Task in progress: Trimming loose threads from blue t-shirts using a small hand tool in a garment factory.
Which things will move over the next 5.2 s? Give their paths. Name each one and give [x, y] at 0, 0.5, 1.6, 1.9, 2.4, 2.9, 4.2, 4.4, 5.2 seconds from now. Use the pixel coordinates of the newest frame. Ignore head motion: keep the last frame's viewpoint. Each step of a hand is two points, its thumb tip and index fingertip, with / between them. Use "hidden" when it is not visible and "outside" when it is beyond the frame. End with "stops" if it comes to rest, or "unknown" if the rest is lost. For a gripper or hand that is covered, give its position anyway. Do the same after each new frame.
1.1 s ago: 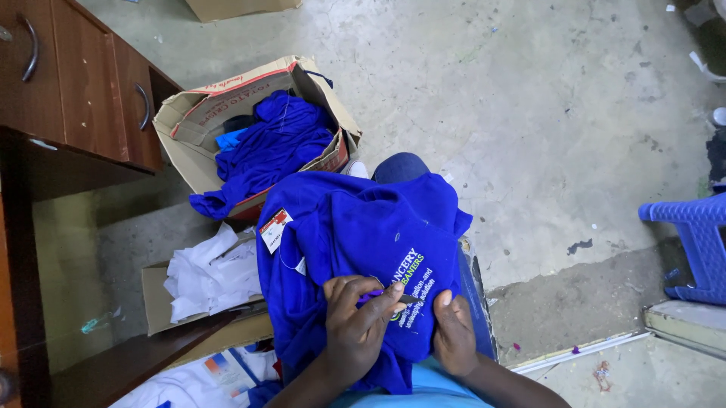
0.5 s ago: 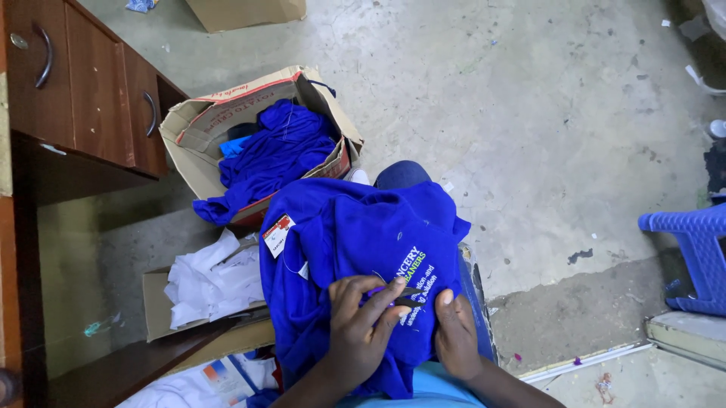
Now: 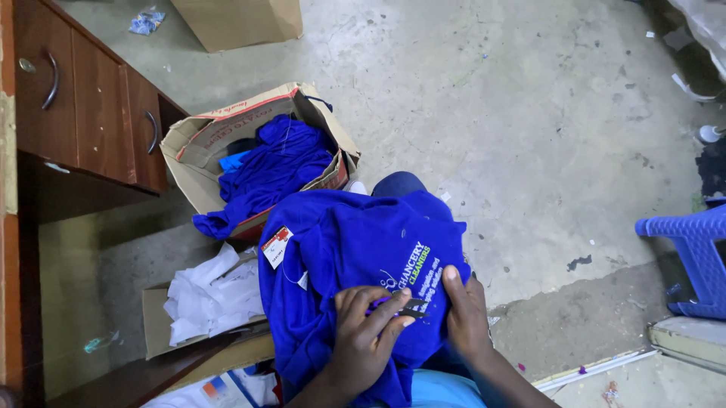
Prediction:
small purple-handled thread snips: [402, 306] [399, 299] [397, 303] [396, 299] [398, 301] [396, 301] [376, 291] stops
left hand: [411, 316]/[408, 293] [406, 310]/[403, 282] [400, 310]/[402, 287] [401, 308]/[398, 287] [403, 307]/[400, 287] [404, 306]/[399, 289] [385, 304]/[384, 277] [384, 304]/[386, 277] [385, 294]/[379, 274]
right hand: [448, 266]/[420, 258] [447, 295]/[426, 289] [438, 317]/[441, 301] [440, 316]/[439, 301] [430, 299]/[403, 307] [438, 321]/[430, 304] [436, 297]/[415, 274] [434, 299]/[411, 281] [432, 301]/[409, 283]

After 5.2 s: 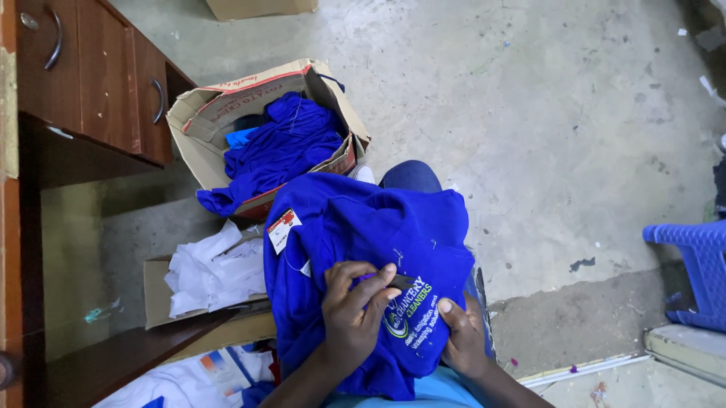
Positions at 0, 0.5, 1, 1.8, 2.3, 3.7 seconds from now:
blue t-shirt with embroidered logo: [369, 258] [368, 257] [369, 260] [367, 263] [369, 254] [362, 275]
small purple-handled thread snips: [390, 280] [387, 278] [387, 286] [384, 289] [389, 281] [337, 248]
left hand: [395, 287]/[391, 267] [395, 277]/[393, 267] [393, 295]/[390, 272] [391, 300]/[391, 274] [393, 290]/[397, 272] [340, 237]/[322, 205]
right hand: [442, 297]/[418, 276] [442, 294]/[418, 271] [449, 280]/[422, 258] [449, 282]/[424, 263] [445, 284]/[420, 269] [445, 254]/[421, 247]

